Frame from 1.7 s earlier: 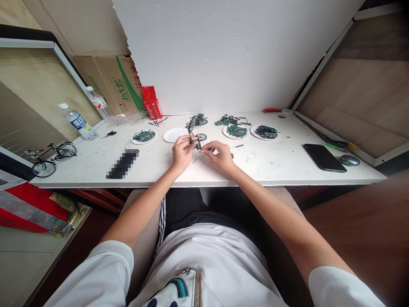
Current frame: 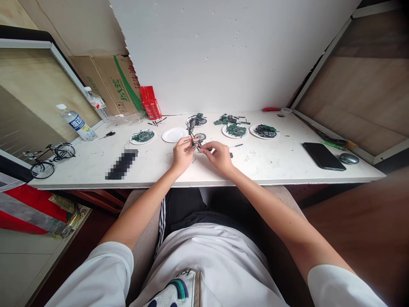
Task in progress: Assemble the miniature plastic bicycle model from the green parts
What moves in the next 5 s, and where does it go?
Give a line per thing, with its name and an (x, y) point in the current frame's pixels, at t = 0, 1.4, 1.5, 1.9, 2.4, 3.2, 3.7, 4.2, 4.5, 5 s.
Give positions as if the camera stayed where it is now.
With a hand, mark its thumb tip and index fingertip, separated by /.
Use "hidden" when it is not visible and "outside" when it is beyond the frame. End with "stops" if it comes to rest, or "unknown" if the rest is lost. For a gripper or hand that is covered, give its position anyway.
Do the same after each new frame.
partly assembled miniature bicycle: (194, 136) (192, 137) (191, 137) (192, 137) (195, 136) (199, 136) (197, 135) (190, 134) (187, 133) (183, 133)
small thin screwdriver: (237, 146) (237, 146) (237, 146) (237, 146) (237, 146) (237, 146) (238, 146) (238, 146) (239, 144) (235, 132)
left hand: (198, 145)/(199, 140) (197, 145)/(199, 139) (196, 144)/(198, 140) (197, 145)/(197, 140) (201, 147)/(200, 139) (200, 145)/(200, 139) (197, 143)/(198, 139) (186, 137)/(187, 135) (184, 136)/(184, 135) (181, 135)/(180, 136)
right hand: (201, 149)/(201, 150) (199, 149)/(200, 145) (199, 149)/(199, 145) (198, 150)/(198, 145) (198, 150)/(200, 144) (205, 151)/(198, 146) (224, 137)/(217, 134) (247, 146)/(240, 146) (248, 145)/(241, 145) (231, 129)/(228, 128)

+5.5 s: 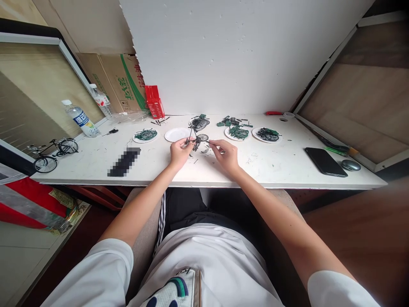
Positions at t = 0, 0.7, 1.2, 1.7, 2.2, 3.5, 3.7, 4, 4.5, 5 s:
partly assembled miniature bicycle: (196, 136) (198, 136) (199, 137) (200, 138) (200, 137) (204, 140) (202, 139) (204, 140) (203, 140) (201, 138)
small thin screwdriver: (213, 145) (209, 149) stops
left hand: (195, 142)/(193, 138) (197, 144)/(197, 139) (197, 145)/(197, 140) (196, 146)/(197, 140) (198, 147)/(198, 140) (202, 150)/(203, 141) (201, 149)/(202, 140) (202, 151)/(203, 141) (201, 150)/(202, 141) (198, 145)/(199, 138)
right hand: (211, 144)/(208, 142) (207, 149)/(203, 148) (207, 150)/(203, 148) (207, 151)/(203, 149) (206, 150)/(205, 149) (207, 149)/(210, 152) (205, 151)/(208, 152) (208, 149)/(211, 155) (206, 150)/(206, 156) (211, 141)/(210, 151)

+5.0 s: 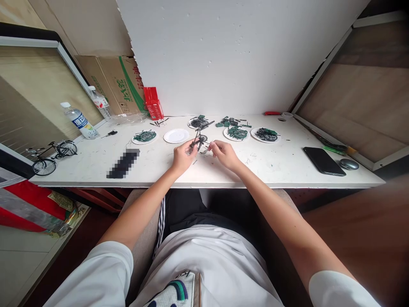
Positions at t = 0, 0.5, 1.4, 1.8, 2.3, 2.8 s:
partly assembled miniature bicycle: (200, 139) (193, 136) stops
small thin screwdriver: (208, 150) (235, 145) hidden hidden hidden hidden
small dark rectangular plastic part: (222, 149) (222, 149) (221, 150) (223, 151) (224, 149) (234, 137)
left hand: (197, 146)/(198, 139) (189, 141)/(189, 139) stops
right hand: (210, 142)/(209, 151) (236, 146)/(235, 147) (219, 153)/(223, 155) (221, 146)/(224, 151) (220, 151)/(222, 147) (230, 138)/(232, 134)

